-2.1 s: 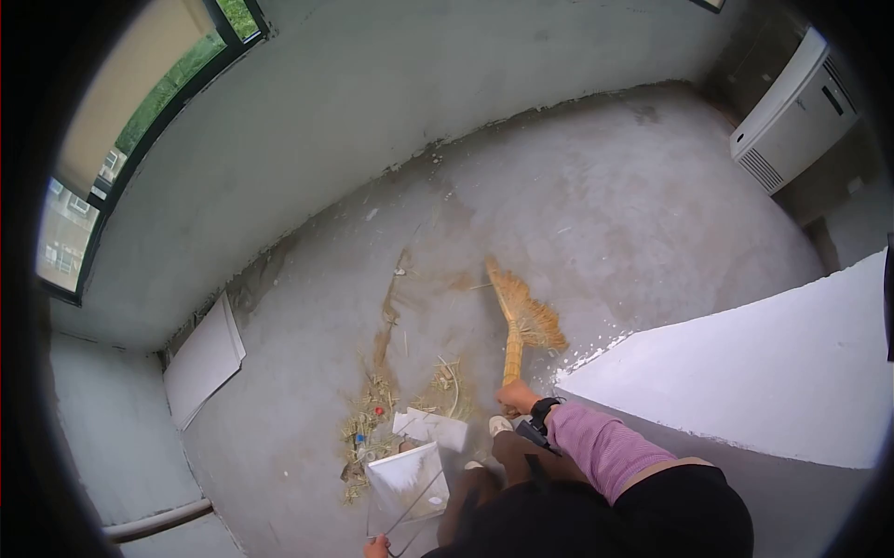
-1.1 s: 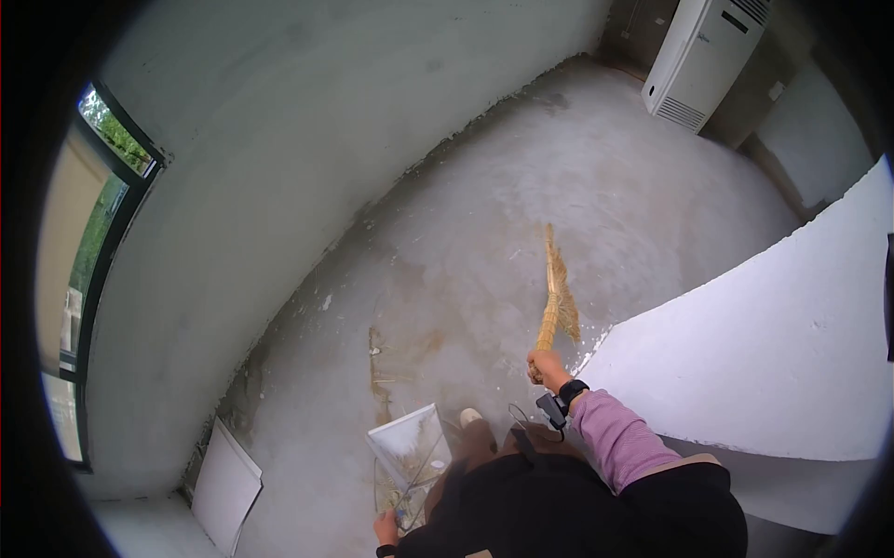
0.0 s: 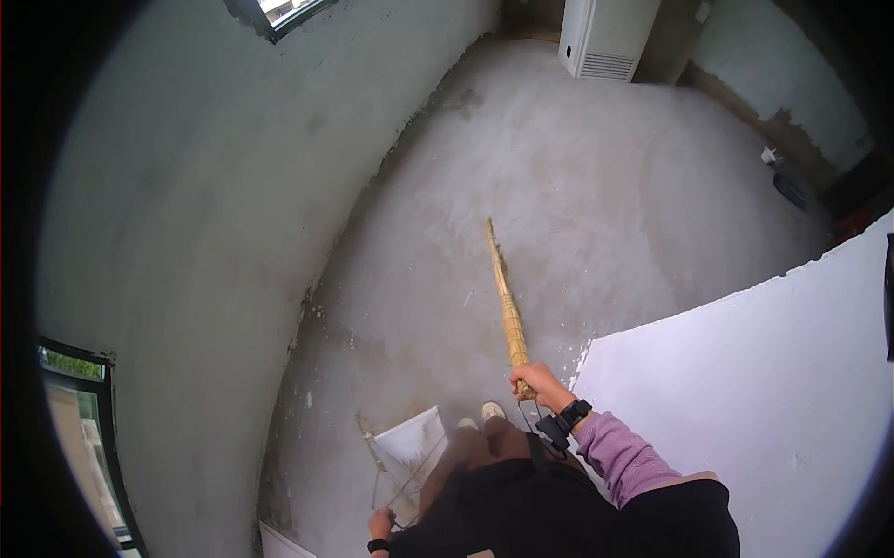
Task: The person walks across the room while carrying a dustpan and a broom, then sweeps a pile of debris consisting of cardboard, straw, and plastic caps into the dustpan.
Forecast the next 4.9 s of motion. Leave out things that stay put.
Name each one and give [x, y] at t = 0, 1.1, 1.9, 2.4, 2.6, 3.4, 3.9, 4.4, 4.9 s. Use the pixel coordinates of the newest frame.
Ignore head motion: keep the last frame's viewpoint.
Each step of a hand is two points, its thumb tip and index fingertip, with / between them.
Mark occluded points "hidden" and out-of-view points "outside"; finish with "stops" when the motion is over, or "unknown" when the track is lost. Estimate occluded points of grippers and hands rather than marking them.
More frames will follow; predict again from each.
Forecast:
straw broom: [507, 304] [483, 234] [603, 145] [596, 148] [556, 146] [488, 105] [466, 120] [418, 216] [386, 236]
white dustpan with wire handle: [413, 446] [411, 331] [454, 251] [474, 253] [464, 243] [432, 223] [471, 260] [495, 292] [486, 322]
left hand: [388, 506]/[392, 511] [387, 366]/[391, 374] [417, 297]/[419, 309] [437, 287]/[441, 296] [436, 277]/[441, 287] [442, 260]/[449, 269] [496, 289]/[504, 295] [527, 303]/[534, 310] [526, 316]/[532, 322]
right hand: [513, 376]/[515, 378] [515, 286]/[522, 291] [607, 177]/[609, 181] [587, 167]/[589, 169] [558, 180]/[560, 183] [522, 114]/[525, 115] [482, 137]/[485, 137] [462, 212]/[465, 210] [416, 195]/[420, 199]

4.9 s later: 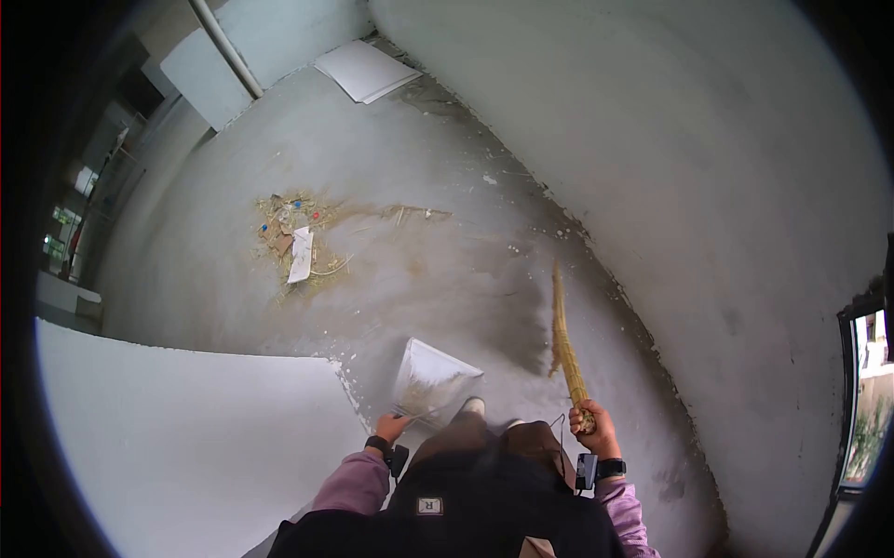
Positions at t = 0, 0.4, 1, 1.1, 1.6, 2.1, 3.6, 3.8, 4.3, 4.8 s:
straw broom: [564, 346] [602, 351] [490, 242] [495, 233] [507, 236] [384, 207] [408, 152] [414, 176] [392, 208] [453, 366]
white dustpan with wire handle: [432, 382] [429, 372] [415, 377] [409, 377] [393, 357] [371, 331] [392, 313] [408, 319] [482, 351] [561, 371]
left hand: [409, 418]/[402, 419] [406, 410]/[399, 414] [392, 416]/[391, 425] [391, 414]/[390, 424] [379, 396]/[381, 408] [365, 374]/[366, 384] [411, 373]/[418, 381] [439, 371]/[448, 378] [530, 384]/[537, 384] [616, 380]/[622, 378]
right hand: [584, 402]/[578, 403] [591, 361]/[593, 365] [549, 273]/[550, 279] [551, 275]/[551, 281] [503, 270]/[507, 269] [433, 216]/[434, 222] [433, 166]/[437, 168] [437, 205]/[439, 206] [449, 211]/[452, 212] [504, 311]/[505, 309]

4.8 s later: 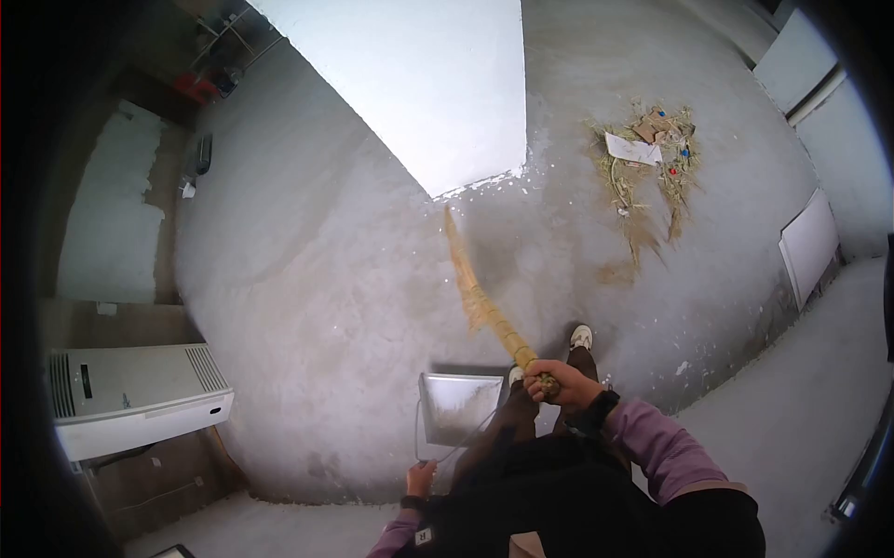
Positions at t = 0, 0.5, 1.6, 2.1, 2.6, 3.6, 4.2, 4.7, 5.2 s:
straw broom: [482, 304] [553, 285] [698, 202] [713, 119] [681, 48] [702, 66] [727, 195] [650, 230] [666, 159]
white dustpan with wire handle: [460, 409] [471, 415] [602, 185] [634, 122] [640, 77] [654, 60] [659, 70] [637, 76] [651, 75]
left hand: [433, 460]/[434, 466] [437, 467]/[435, 471] [560, 188]/[555, 200] [591, 110]/[586, 120] [621, 78]/[617, 84] [633, 50]/[627, 57] [629, 32]/[621, 29] [619, 30]/[610, 27] [629, 35]/[622, 31]
right hand: [530, 372]/[532, 373] [608, 322]/[602, 328] [723, 265]/[719, 270] [717, 183]/[717, 189] [687, 77]/[687, 80] [720, 99]/[713, 96] [697, 179]/[696, 180] [628, 201]/[626, 202] [609, 128]/[606, 130]

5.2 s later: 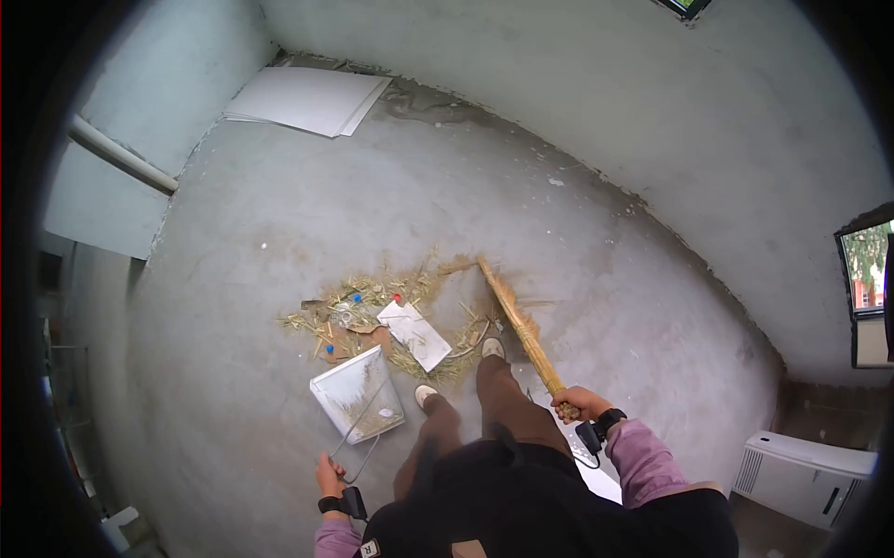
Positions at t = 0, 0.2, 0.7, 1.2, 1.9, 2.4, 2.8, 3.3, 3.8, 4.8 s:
straw broom: [520, 325] [541, 330] [589, 356] [502, 361] [577, 281] [487, 317] [418, 375] [496, 324] [409, 379] [407, 288]
white dustpan with wire handle: [359, 395] [362, 389] [364, 391] [349, 401] [350, 371] [362, 391] [336, 430] [326, 433] [330, 427] [310, 424]
pile of straw debris: [377, 321] [377, 321] [377, 321] [377, 321] [377, 321] [377, 321] [337, 358] [348, 343] [340, 348] [364, 329]
white cardboard piece: [415, 335] [415, 335] [415, 335] [415, 335] [415, 335] [415, 335] [388, 356] [373, 347] [370, 359] [390, 338]
left hand: [324, 452]/[328, 463] [322, 446]/[324, 457] [302, 443]/[307, 456] [305, 433]/[307, 446] [297, 431]/[300, 443] [310, 442]/[313, 453] [314, 466]/[319, 476] [302, 471]/[307, 482] [308, 468]/[315, 479] [302, 482]/[311, 492]
right hand: [554, 403]/[557, 405] [581, 410]/[584, 411] [567, 399]/[570, 401] [518, 451]/[520, 453] [557, 315]/[561, 318] [473, 404]/[481, 407] [468, 462]/[476, 464] [497, 395]/[501, 396] [453, 457]/[460, 453] [416, 359]/[421, 360]

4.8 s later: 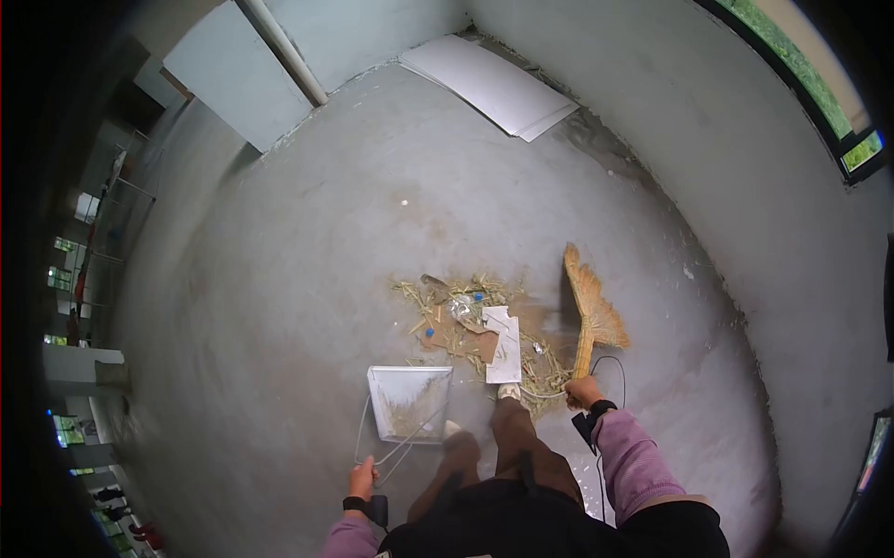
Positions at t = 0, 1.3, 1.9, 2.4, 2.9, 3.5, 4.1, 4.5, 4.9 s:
straw broom: [588, 321] [462, 236] [405, 325] [381, 325] [327, 238] [328, 165] [349, 266] [359, 331] [397, 359]
white dustpan with wire handle: [409, 403] [348, 406] [341, 414] [320, 436] [304, 432] [268, 352] [265, 327] [269, 372] [276, 406]
pile of straw debris: [475, 328] [475, 328] [470, 340] [455, 329] [455, 329] [455, 329] [440, 330] [433, 345] [444, 355]
white cardboard piece: [501, 345] [501, 345] [501, 345] [501, 345] [501, 345] [501, 345] [501, 345] [477, 369] [480, 376]
left hand: [370, 458]/[374, 471] [333, 463]/[340, 475] [327, 459]/[334, 469] [314, 465]/[323, 473] [295, 465]/[302, 474] [241, 412]/[246, 420] [238, 366]/[241, 374] [238, 391]/[240, 399] [237, 418]/[238, 425]
right hand: [567, 389]/[569, 391] [463, 288]/[467, 290] [472, 396]/[484, 396] [422, 405]/[429, 407] [341, 289]/[345, 293] [333, 195]/[336, 194] [379, 325]/[388, 311] [377, 434]/[399, 413] [417, 474]/[437, 453]

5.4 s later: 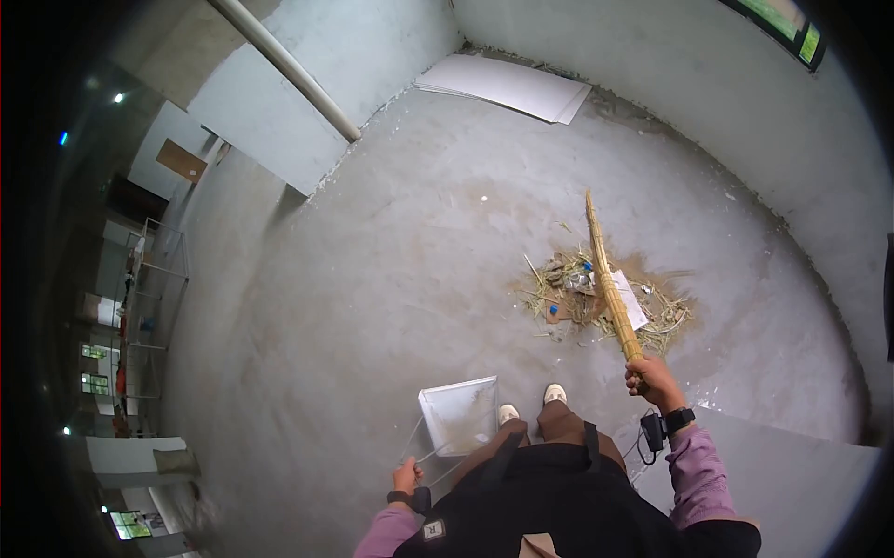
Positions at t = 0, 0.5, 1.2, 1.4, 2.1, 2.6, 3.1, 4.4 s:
straw broom: [608, 286] [431, 336] [543, 323] [542, 324] [496, 327] [502, 312] [532, 332] [525, 359]
white dustpan with wire handle: [460, 416] [444, 427] [440, 435] [440, 420] [438, 429] [441, 428] [451, 404] [451, 421]
brown cardboard piece: [598, 302] [598, 302] [585, 312] [593, 320] [604, 320] stops
left hand: [412, 458]/[416, 466] [413, 475]/[420, 483] [407, 470]/[413, 480] [399, 470]/[405, 479] [401, 469]/[404, 481] [410, 469]/[408, 477] [410, 453]/[410, 463] [410, 456]/[407, 466]
right hand: [629, 366]/[631, 365] [472, 365]/[474, 369] [591, 366]/[586, 373] [570, 383]/[568, 387] [544, 364]/[537, 368] [530, 368]/[526, 370] [566, 375]/[558, 377] [569, 409]/[560, 413]

